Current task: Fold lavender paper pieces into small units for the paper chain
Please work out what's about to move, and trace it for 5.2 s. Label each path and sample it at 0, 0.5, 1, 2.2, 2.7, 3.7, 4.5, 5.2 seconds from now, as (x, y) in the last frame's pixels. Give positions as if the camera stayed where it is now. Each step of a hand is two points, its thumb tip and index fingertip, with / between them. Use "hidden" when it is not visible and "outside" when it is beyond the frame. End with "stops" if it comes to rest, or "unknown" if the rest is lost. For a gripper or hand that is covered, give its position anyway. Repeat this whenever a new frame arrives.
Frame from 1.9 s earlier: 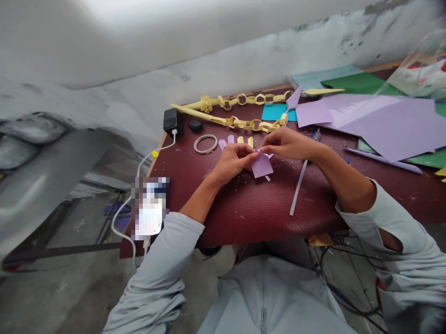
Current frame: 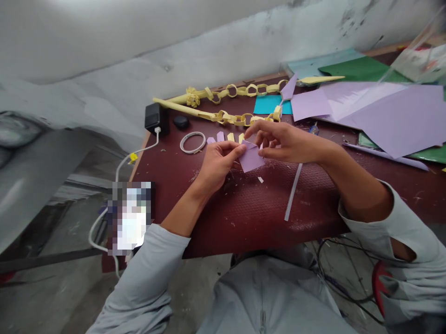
small lavender paper square: (251, 158) (257, 156) (257, 141) (261, 145) stops
left hand: (251, 145)/(246, 151) (259, 152)/(246, 143) (261, 158)/(260, 155) (270, 161)/(263, 155) (269, 159)/(266, 166) (272, 156)/(267, 167) (266, 150)/(262, 163) (270, 155)/(264, 165)
right hand: (259, 155)/(248, 147) (272, 166)/(261, 168) (268, 149)/(261, 153) (266, 159)/(266, 145) (262, 162)/(266, 147) (262, 159)/(267, 146) stops

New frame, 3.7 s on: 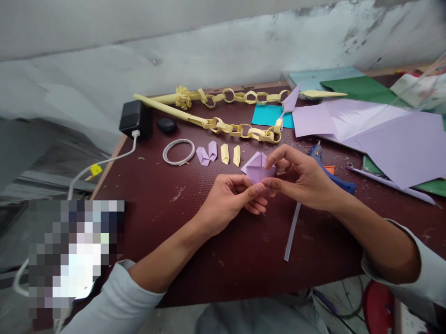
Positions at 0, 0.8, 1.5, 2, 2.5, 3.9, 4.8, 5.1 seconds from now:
small lavender paper square: (258, 167) (259, 167) (258, 170) (257, 170) (256, 171) (260, 173) stops
left hand: (275, 187)/(266, 193) (267, 177)/(260, 188) (271, 183)/(263, 190) (271, 181)/(263, 190) (276, 187)/(269, 193) (271, 187)/(255, 173) stops
right hand: (262, 189)/(268, 170) (263, 184)/(268, 170) (262, 184)/(265, 172) (260, 185)/(261, 170) (262, 182)/(255, 158) (258, 184)/(261, 175) (254, 187)/(261, 186) (253, 185)/(262, 188)

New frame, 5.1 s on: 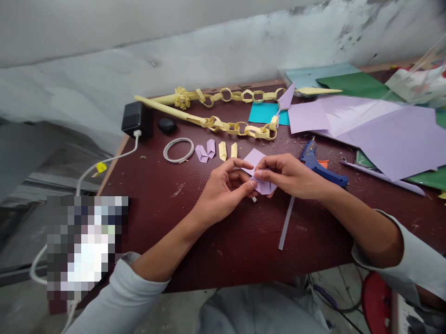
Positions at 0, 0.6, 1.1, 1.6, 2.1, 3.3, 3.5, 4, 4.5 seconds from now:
left hand: (266, 183)/(253, 170) (266, 185)/(254, 170) (265, 185)/(252, 170) (258, 178)/(249, 168) (256, 171)/(246, 169) (259, 173)/(255, 180) (262, 173)/(254, 183) (264, 178)/(252, 186) (263, 177)/(253, 181)
right hand: (248, 179)/(257, 182) (249, 179)/(258, 185) (252, 177)/(258, 183) (254, 175)/(251, 167) (254, 174)/(258, 167) (250, 172)/(256, 173) (250, 171)/(261, 175) stops

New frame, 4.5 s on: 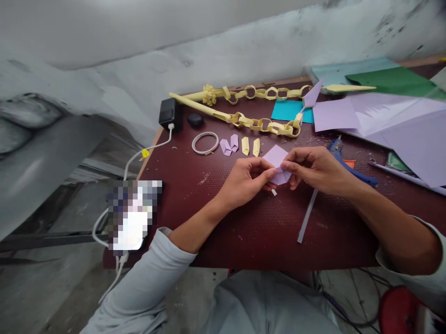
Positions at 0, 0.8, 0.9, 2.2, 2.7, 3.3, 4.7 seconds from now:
small lavender paper square: (277, 164) (275, 162) (275, 162) (277, 155) (275, 163) stops
left hand: (289, 171)/(276, 176) (282, 164)/(272, 166) (283, 166)/(274, 163) (286, 167)/(272, 166) (289, 176)/(275, 173) (293, 175)/(276, 182) (290, 176)/(276, 174)
right hand: (276, 166)/(284, 173) (281, 185)/(278, 171) (280, 182)/(281, 176) (278, 173)/(282, 165) (280, 170)/(279, 152) (278, 169)/(276, 152) (277, 172)/(275, 150)

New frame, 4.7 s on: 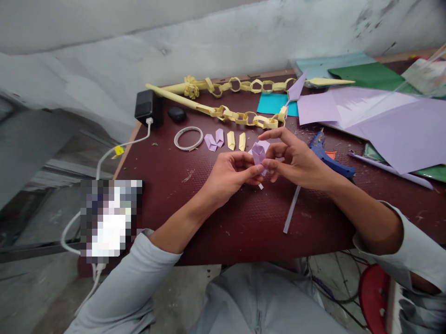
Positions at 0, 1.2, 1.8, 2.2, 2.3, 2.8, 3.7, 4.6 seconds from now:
left hand: (273, 168)/(261, 167) (273, 171)/(258, 161) (274, 174)/(257, 158) (271, 165)/(258, 165) (271, 165)/(258, 167) (273, 162)/(261, 168) (266, 163)/(252, 152) (267, 161)/(258, 163)
right hand: (261, 165)/(259, 142) (260, 165)/(255, 142) (260, 166)/(255, 143) (261, 163)/(256, 146) (261, 161)/(257, 145) (260, 162)/(258, 143) (259, 159)/(269, 162) (259, 158)/(264, 160)

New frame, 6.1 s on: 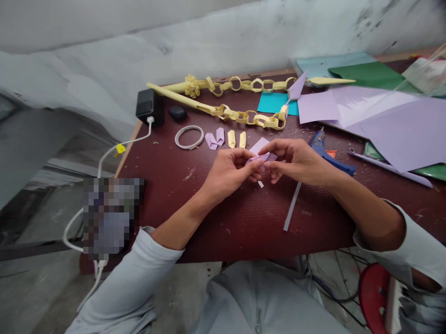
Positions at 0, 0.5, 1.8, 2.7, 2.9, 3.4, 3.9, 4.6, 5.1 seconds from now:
left hand: (273, 161)/(261, 164) (271, 167)/(261, 158) (270, 168)/(262, 157) (268, 164)/(256, 168) (272, 160)/(260, 166) (269, 155)/(258, 160) (273, 158)/(257, 164) (263, 146)/(249, 154) (268, 158)/(258, 155)
right hand: (258, 165)/(256, 159) (257, 163)/(253, 156) (259, 159)/(261, 159) (261, 156)/(264, 156) (261, 158)/(260, 147) (262, 159)/(262, 134) (261, 161)/(260, 141) (260, 161)/(257, 139) (264, 157)/(261, 157)

